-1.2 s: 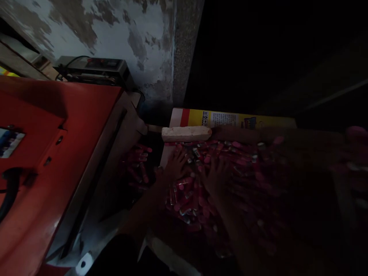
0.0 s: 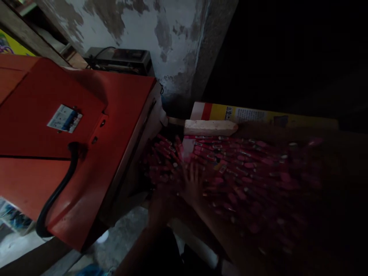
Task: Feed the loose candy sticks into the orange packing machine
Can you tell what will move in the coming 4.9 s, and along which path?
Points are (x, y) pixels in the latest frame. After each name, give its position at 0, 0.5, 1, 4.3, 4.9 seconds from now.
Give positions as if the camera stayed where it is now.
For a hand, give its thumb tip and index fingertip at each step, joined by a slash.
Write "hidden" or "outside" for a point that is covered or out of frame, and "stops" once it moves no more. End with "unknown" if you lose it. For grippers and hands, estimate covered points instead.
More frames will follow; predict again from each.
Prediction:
pile of pink candy sticks: (216, 172) (209, 171) (216, 173) (245, 175) (245, 175)
left hand: (170, 194)/(175, 189) (166, 193)/(171, 189) (180, 187)/(183, 182) (240, 203)/(242, 191) (221, 173)/(221, 162)
right hand: (176, 176)/(182, 162) (170, 177)/(168, 166) (195, 181)/(201, 168) (263, 242)/(270, 232) (242, 202)/(249, 194)

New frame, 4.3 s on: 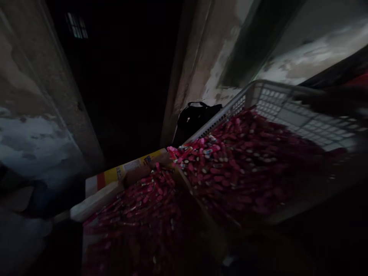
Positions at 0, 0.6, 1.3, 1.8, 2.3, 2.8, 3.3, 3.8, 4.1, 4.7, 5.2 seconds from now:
pile of pink candy sticks: (141, 215) (141, 215) (130, 219) (128, 223) (127, 225) (133, 225) (132, 232) (134, 223) (132, 226) (129, 230) (124, 233)
left hand: (142, 242)/(139, 230) (127, 228)/(123, 218) (113, 226)/(106, 212) (101, 239)/(96, 224) (97, 246)/(91, 229) (94, 272)/(92, 248) (102, 275)/(104, 249) outside/(117, 254) outside/(122, 252) outside/(98, 258) outside
right hand: (164, 255)/(164, 241) (148, 237)/(148, 224) (119, 212)/(121, 199) (108, 231)/(111, 215) (108, 227)/(110, 211) (127, 228)/(129, 213) (126, 241)/(130, 221) (117, 269)/(121, 238) outside/(120, 260) outside outside

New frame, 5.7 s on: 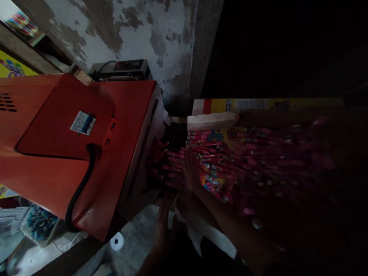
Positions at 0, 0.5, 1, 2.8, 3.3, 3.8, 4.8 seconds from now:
pile of pink candy sticks: (216, 161) (216, 157) (209, 158) (222, 165) (228, 164) (229, 166) (224, 159)
left hand: (173, 212)/(172, 197) (175, 206)/(174, 192) (172, 206)/(169, 192) (183, 182)/(183, 182) unknown
right hand: (175, 175)/(176, 160) (198, 153)/(205, 142) (194, 143)/(202, 133) (189, 172)/(190, 159) (193, 174)/(199, 161) (204, 170)/(214, 158) (213, 153)/(222, 143)

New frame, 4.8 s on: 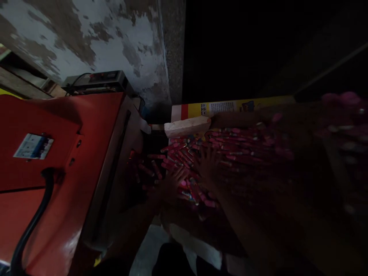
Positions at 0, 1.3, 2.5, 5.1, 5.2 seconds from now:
pile of pink candy sticks: (204, 163) (212, 166) (214, 167) (226, 186) (226, 186)
left hand: (186, 194)/(187, 172) (175, 161)/(176, 150) (174, 169)/(174, 157) (171, 204)/(172, 203) (173, 206)/(174, 205)
right hand: (194, 157)/(201, 146) (192, 166)/(197, 154) (179, 186)/(176, 177) (185, 222)/(186, 220) (186, 223)/(186, 220)

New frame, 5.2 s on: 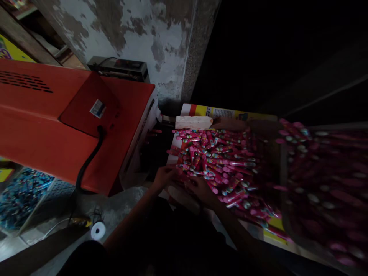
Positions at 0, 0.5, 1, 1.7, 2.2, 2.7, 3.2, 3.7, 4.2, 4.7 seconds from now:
pile of pink candy sticks: (216, 163) (215, 160) (207, 156) (206, 156) (208, 155) (205, 155) stops
right hand: (185, 180)/(184, 181) (197, 177)/(204, 166) (176, 167)/(177, 155) (183, 153)/(190, 144) (173, 155)/(177, 146) (193, 141)/(199, 133) (178, 148)/(181, 138) (189, 146)/(195, 137) (180, 146)/(187, 139) (181, 154)/(188, 146)

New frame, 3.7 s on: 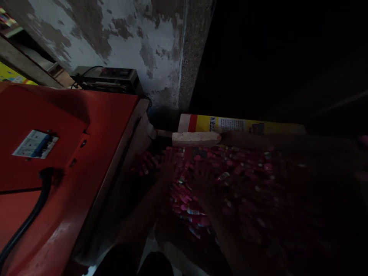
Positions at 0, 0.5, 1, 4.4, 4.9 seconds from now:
left hand: (177, 163)/(175, 153) (170, 182)/(171, 170) (169, 182)/(170, 171) (165, 199)/(167, 192) (191, 203)/(197, 192)
right hand: (190, 171)/(198, 158) (178, 171)/(187, 161) (181, 182)/(189, 170) (172, 170)/(171, 161) (181, 171)/(184, 157)

